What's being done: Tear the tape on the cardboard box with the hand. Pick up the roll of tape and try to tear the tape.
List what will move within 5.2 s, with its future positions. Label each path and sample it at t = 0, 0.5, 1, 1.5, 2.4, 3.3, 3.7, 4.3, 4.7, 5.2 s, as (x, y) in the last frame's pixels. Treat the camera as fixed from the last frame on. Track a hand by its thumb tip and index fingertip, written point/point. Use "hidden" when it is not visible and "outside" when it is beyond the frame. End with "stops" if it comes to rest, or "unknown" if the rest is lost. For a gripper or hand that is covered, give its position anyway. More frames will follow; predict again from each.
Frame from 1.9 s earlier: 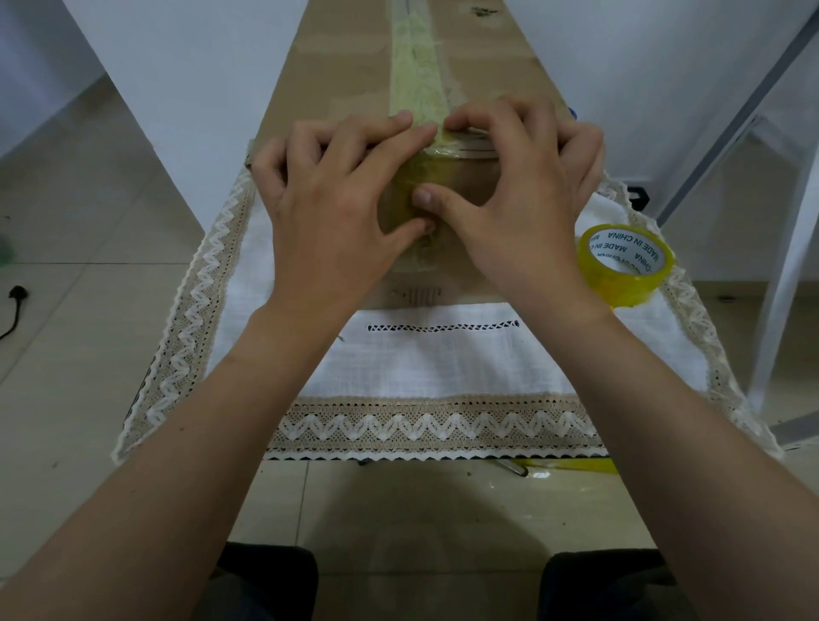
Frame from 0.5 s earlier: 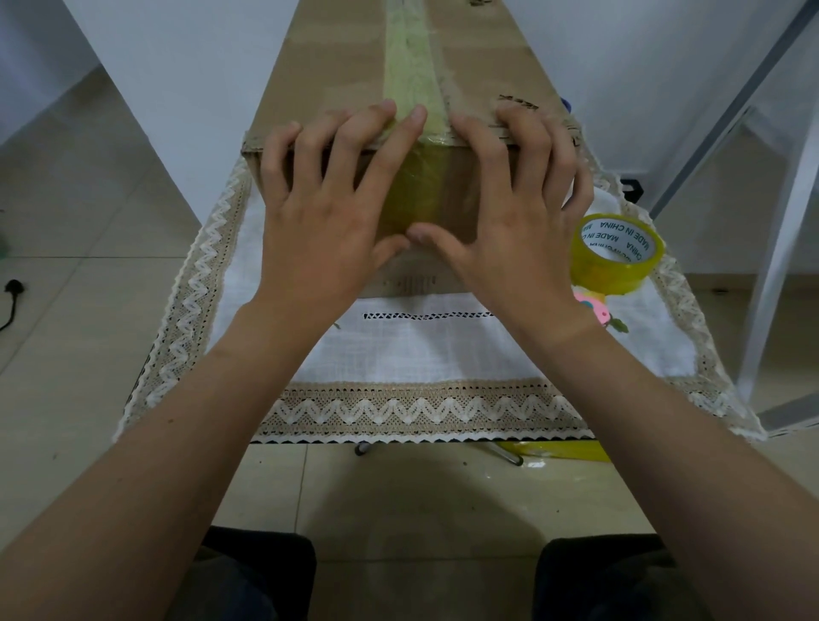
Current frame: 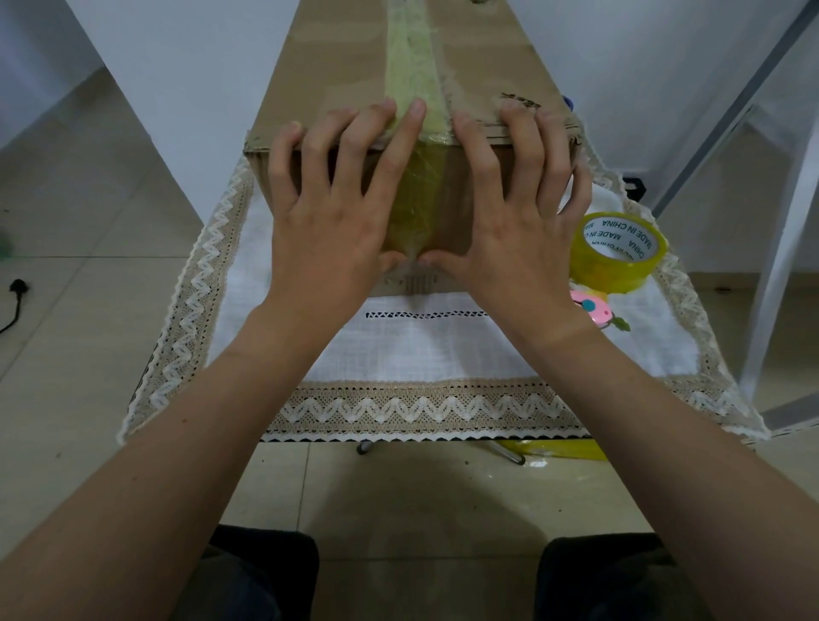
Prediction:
brown cardboard box: (415, 136) (414, 133) (417, 134) (414, 133) (417, 131) (415, 134) (414, 134) (414, 134) (414, 135) (410, 159)
yellow tape roll: (617, 252) (617, 252) (617, 252) (617, 252) (617, 252) (617, 252) (617, 252) (617, 252) (617, 252) (601, 243)
left hand: (406, 257)/(395, 104) (410, 254)/(383, 104) (431, 179)/(409, 108) (406, 120)/(416, 92) (434, 155)/(408, 119) (419, 172)/(399, 116) (406, 258)/(386, 112) (425, 248)/(380, 111) (420, 256)/(380, 105) (509, 263)/(525, 227)
right hand: (422, 257)/(477, 122) (421, 255)/(476, 122) (413, 182)/(461, 133) (430, 131)/(452, 124) (402, 131)/(451, 132) (414, 139)/(455, 115) (406, 206)/(465, 124) (422, 259)/(477, 129) (517, 246)/(527, 198) (613, 274)/(599, 234)

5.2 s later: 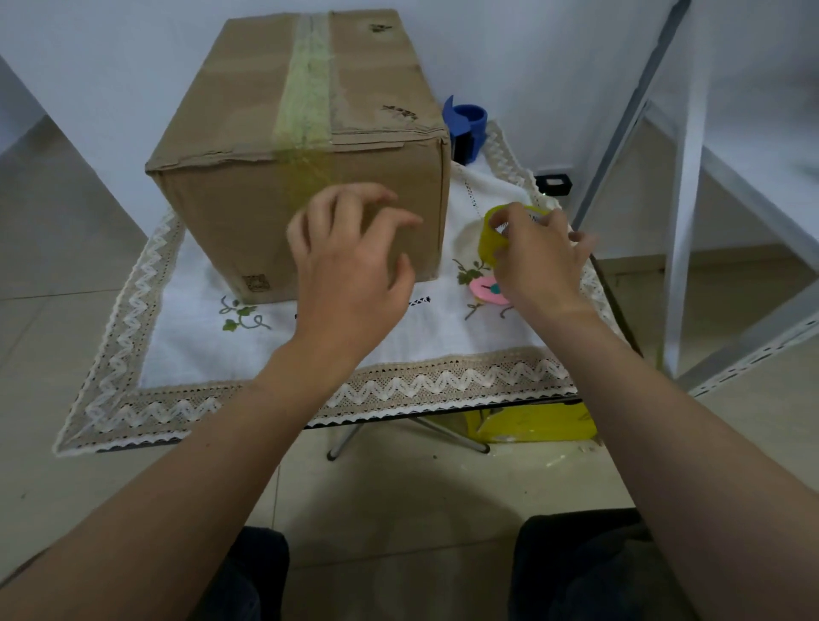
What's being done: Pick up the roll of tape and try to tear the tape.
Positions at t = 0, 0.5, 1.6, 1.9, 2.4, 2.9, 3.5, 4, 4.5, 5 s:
yellow tape roll: (507, 233) (443, 278) (368, 305) (372, 304) (371, 303) (369, 304) (370, 305) (368, 303) (366, 294) (361, 293)
left hand: (399, 255)/(410, 223) (426, 275)/(431, 260) (366, 307)/(365, 295) (392, 311)/(386, 299) (389, 304)/(380, 288) (389, 306)/(381, 292) (391, 309)/(382, 289) (397, 312)/(387, 289) (401, 307)/(378, 322) (397, 298)/(362, 326)
right hand: (514, 259)/(497, 225) (453, 266)/(464, 234) (399, 279)/(393, 288) (414, 284)/(410, 297) (408, 282)/(411, 267) (407, 278)/(404, 291) (414, 285)/(405, 292) (405, 284)/(402, 293) (414, 272)/(411, 280) (406, 267)/(406, 275)

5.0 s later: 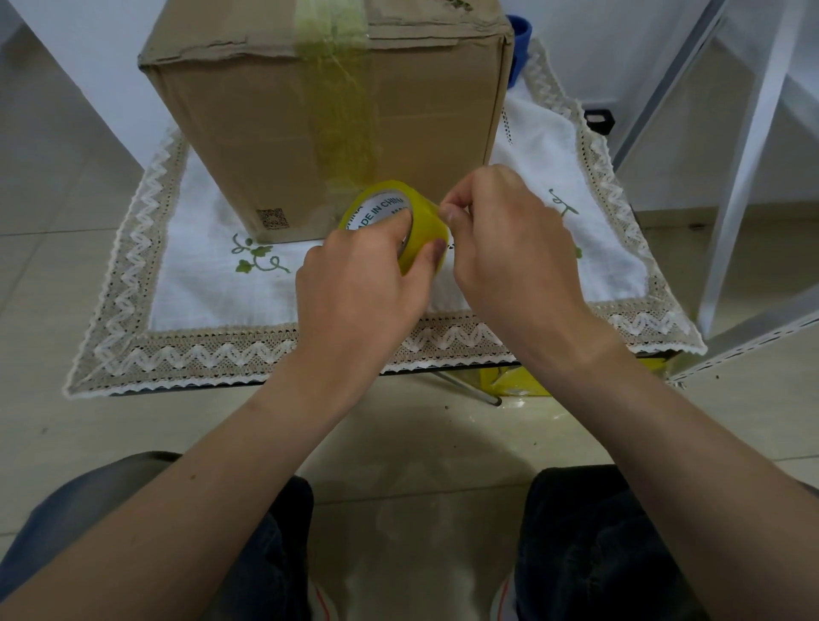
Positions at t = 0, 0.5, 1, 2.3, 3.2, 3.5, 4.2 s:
yellow tape roll: (394, 230) (397, 244) (397, 250) (413, 265) stops
left hand: (440, 237)/(398, 268) (432, 240)/(397, 276) (438, 253)/(404, 278) (421, 222)/(433, 248) (406, 209)/(382, 199) (408, 209)/(410, 195) (406, 204)/(404, 186)
right hand: (451, 201)/(450, 210) (442, 209)/(443, 223) (437, 220)/(428, 219) (440, 180)/(434, 187) (435, 178)/(429, 185) (434, 183)/(424, 181) (432, 202)/(456, 77)

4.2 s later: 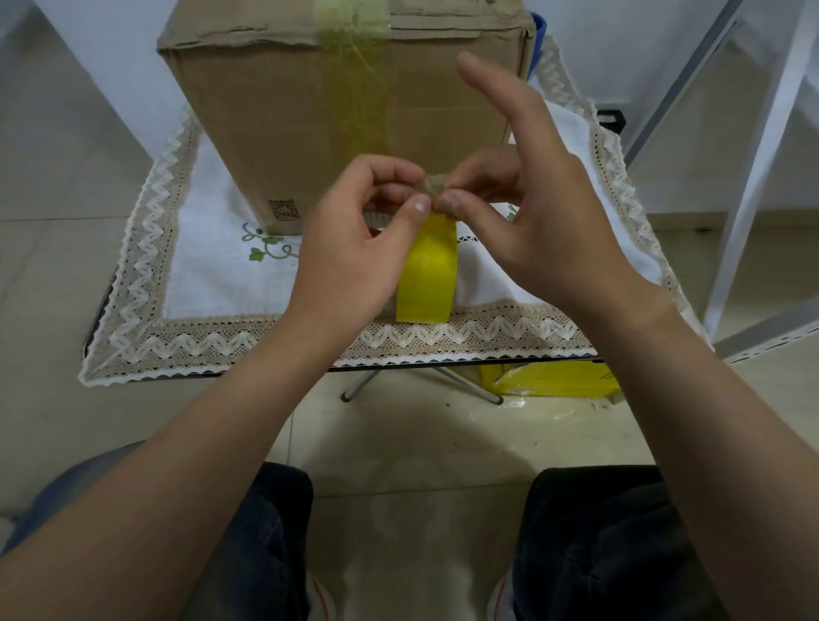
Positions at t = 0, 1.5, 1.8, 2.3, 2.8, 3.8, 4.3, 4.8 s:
left hand: (421, 199)/(420, 180) (416, 187)/(424, 182) (417, 189)/(423, 184) (402, 177)/(404, 161) (414, 191)/(423, 179) (416, 195)/(414, 186) (429, 203)/(425, 193) (427, 200)/(427, 204)
right hand: (449, 197)/(478, 71) (448, 196)/(449, 192) (434, 206)/(427, 198) (435, 202)/(433, 196) (434, 201)/(430, 194) (436, 186)/(433, 192) (432, 188)/(435, 181) (430, 201)/(431, 190)

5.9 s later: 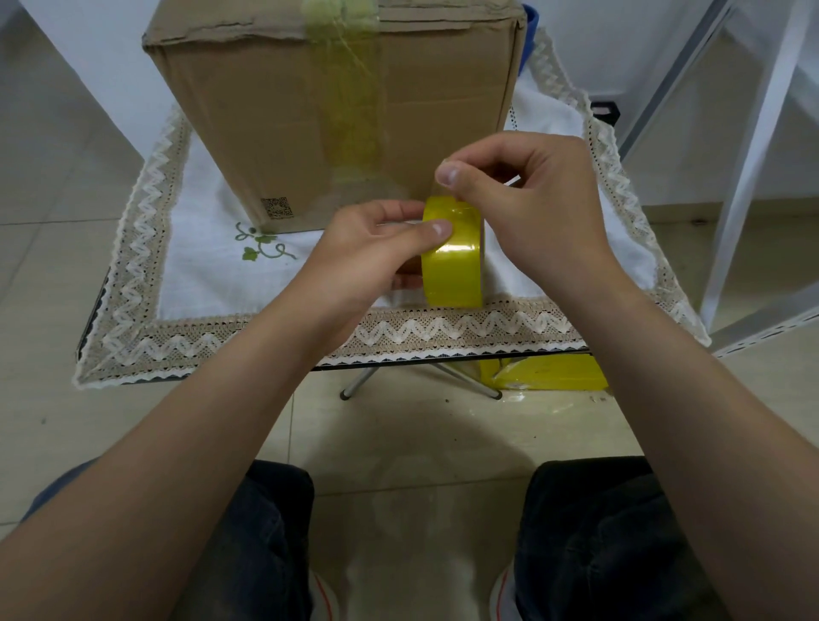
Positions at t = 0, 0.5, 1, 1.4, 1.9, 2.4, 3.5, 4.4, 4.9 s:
yellow tape roll: (452, 251) (457, 228) (436, 203) (426, 217) (442, 221) (462, 233) (556, 164) (581, 175) (599, 172)
small pink box cutter: hidden hidden hidden (562, 228) (562, 228) (562, 228) (562, 228) (562, 228) (541, 227)
left hand: (442, 229)/(438, 221) (449, 237)/(455, 220) (441, 249)/(431, 228) (431, 201)/(406, 238) (448, 220)/(429, 249) (456, 225)/(461, 237) (450, 173)/(476, 205) (450, 221)/(471, 234) (422, 209)/(446, 218)
right hand: (443, 170)/(441, 171) (451, 162)/(455, 156) (439, 175)/(436, 200) (421, 185)/(423, 218) (428, 171)/(425, 221) (443, 166)/(438, 204) (561, 161)/(569, 157) (564, 179)/(570, 153) (533, 232)/(528, 217)

